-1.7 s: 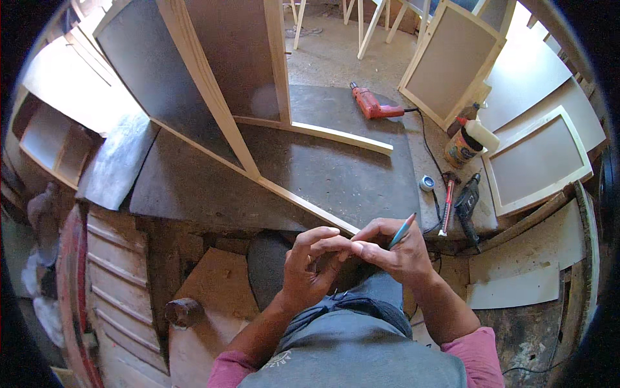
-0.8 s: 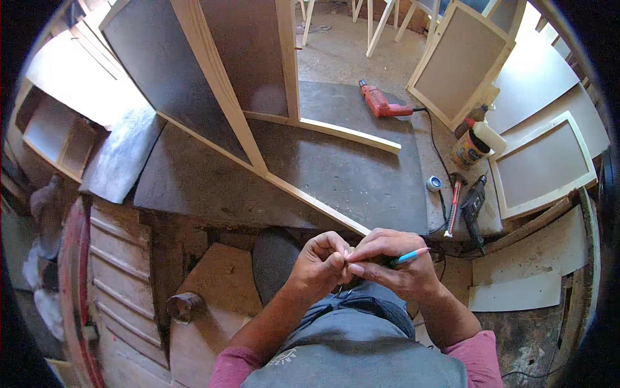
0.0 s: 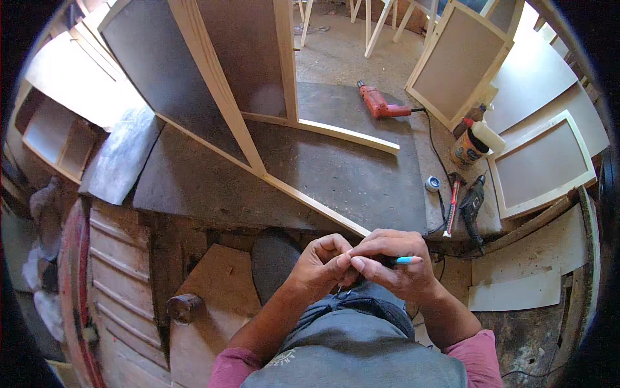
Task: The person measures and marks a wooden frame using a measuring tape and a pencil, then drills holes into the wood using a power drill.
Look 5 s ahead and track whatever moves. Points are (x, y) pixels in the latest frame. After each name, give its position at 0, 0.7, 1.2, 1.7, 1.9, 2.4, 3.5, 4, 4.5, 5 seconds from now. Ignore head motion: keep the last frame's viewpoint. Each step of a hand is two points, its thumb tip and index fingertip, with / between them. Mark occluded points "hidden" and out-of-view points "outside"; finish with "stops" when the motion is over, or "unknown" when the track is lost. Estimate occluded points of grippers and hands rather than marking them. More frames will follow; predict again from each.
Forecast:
blue pencil: (399, 260) (399, 244) (362, 264) (348, 266) (350, 264) (367, 265) (404, 249) (406, 246) (409, 237) (409, 228)
left hand: (344, 254)/(351, 256) (345, 241)/(348, 245) (339, 237)/(347, 236) (333, 248)/(338, 237) (331, 243)/(337, 233) (339, 239)/(352, 229) (345, 251)/(345, 253) (350, 255)/(350, 256) (349, 253)/(349, 254) (358, 257)/(337, 235)
right hand: (359, 263)/(354, 254) (357, 251)/(353, 245) (356, 250)/(347, 235) (348, 257)/(336, 246) (348, 255)/(339, 244) (355, 249)/(352, 236) (355, 256)/(356, 250) (360, 257)/(358, 255) (358, 255)/(356, 253) (365, 240)/(360, 237)

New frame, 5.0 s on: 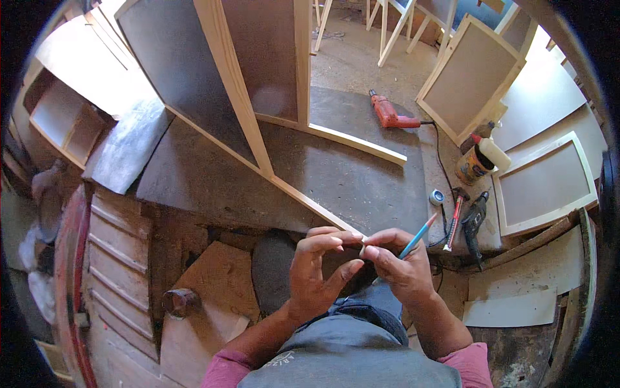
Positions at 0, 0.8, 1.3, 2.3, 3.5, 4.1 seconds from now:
blue pencil: (415, 241) (405, 231) (395, 232) (393, 230) (369, 236) (392, 238)
left hand: (363, 265)/(345, 242) (363, 263)/(363, 259) (367, 268)/(366, 262) (365, 270)/(371, 261) (347, 262)/(356, 255) (373, 232)/(366, 218)
right hand: (371, 249)/(366, 245) (377, 239)/(368, 246) (378, 239)/(371, 241) (378, 239)/(372, 238) (373, 236)/(370, 224) (391, 241)/(393, 229)

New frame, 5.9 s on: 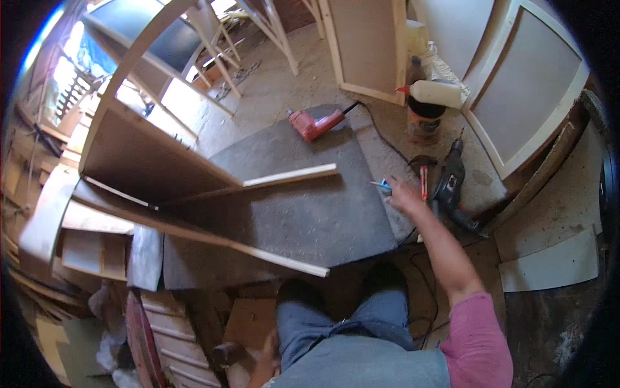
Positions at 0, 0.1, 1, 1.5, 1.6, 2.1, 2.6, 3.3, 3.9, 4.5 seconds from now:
blue pencil: (383, 185) (392, 188) (285, 308) (321, 278) (322, 274) (329, 270) (321, 270) (306, 271) stops
blue and silver tape measure: (387, 188) (394, 188) (294, 312) (272, 263) (274, 260) (281, 258) (283, 260) (277, 261) stops
left hand: (268, 343)/(275, 341) (261, 313)/(271, 311) (307, 313)/(302, 291) (289, 263)/(279, 254) (290, 260)/(280, 249) (293, 258)/(282, 247) (294, 259)/(284, 249) (291, 262)/(280, 249) stops
right hand: (387, 197)/(389, 180) (390, 198)/(394, 183) (309, 305)/(318, 305) (332, 271)/(339, 277) (334, 267)/(340, 274) (336, 265)/(347, 268) (364, 242)/(361, 237) (327, 258)/(324, 252) (320, 265)/(322, 261) (320, 265)/(324, 262)

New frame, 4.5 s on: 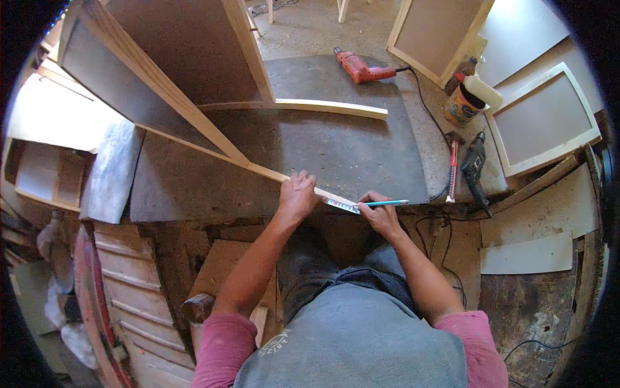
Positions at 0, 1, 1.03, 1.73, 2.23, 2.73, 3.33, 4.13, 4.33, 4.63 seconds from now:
blue pencil: (384, 203) (396, 154) (394, 153) (436, 168) stops
blue and silver tape measure: (312, 196) (295, 176) (295, 170) (298, 150) stops
red power drill: (354, 67) (354, 67) (354, 67) (354, 67) (354, 70) (435, 23) (520, 175) (396, 204) (389, 204) (392, 201)
left hand: (324, 200)/(311, 185) (312, 164)/(305, 176) (307, 155)/(302, 167) (309, 173)/(301, 154) (311, 176)/(305, 154) (312, 167)/(308, 147) (342, 203)/(339, 183) (366, 213)/(366, 212) stops
right hand: (361, 206)/(362, 204) (381, 164)/(385, 171) (380, 162)/(386, 169) (371, 84)/(369, 73) (355, 82)/(344, 66) (436, 55)/(439, 15) (525, 203)/(522, 174) (417, 222)/(418, 188) stops

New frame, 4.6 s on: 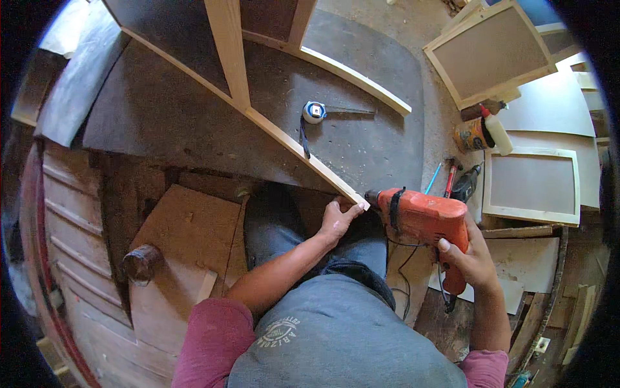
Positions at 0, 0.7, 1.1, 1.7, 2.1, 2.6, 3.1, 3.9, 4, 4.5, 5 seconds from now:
red power drill: (425, 216) (418, 228) (407, 229) (409, 227) (405, 222) (398, 216) (394, 222) (391, 223) (397, 220) (388, 216) (383, 217)
left hand: (362, 205)/(358, 202) (349, 217)/(346, 214) (345, 210)/(346, 211) (345, 209)/(347, 211) (325, 194)/(329, 201) (325, 181)/(327, 197) (325, 181)/(328, 197) (328, 182)/(329, 194) (331, 180)/(330, 194) (329, 174)/(327, 185) (327, 174)/(327, 185)
right hand: (440, 243)/(444, 206) (434, 256)/(439, 213) (423, 258)/(428, 217) (423, 256)/(427, 214) (417, 257)/(419, 209) (412, 249)/(414, 202) (411, 258)/(409, 207) (407, 259)/(413, 211) (413, 255)/(419, 210) (403, 240)/(408, 204) (395, 242)/(401, 202)

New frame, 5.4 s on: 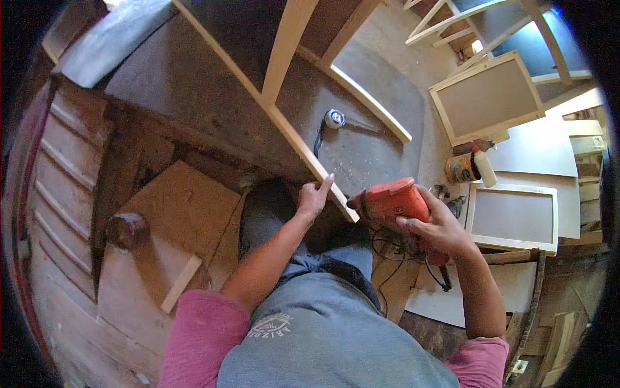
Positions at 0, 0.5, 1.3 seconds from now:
red power drill: (392, 202) (517, 185) (425, 143)
left hand: (334, 178)/(325, 190) (326, 179)/(317, 194) (328, 183)/(311, 204)
right hand: (401, 221)/(405, 187) (525, 214)/(510, 198) (421, 163)/(433, 137)

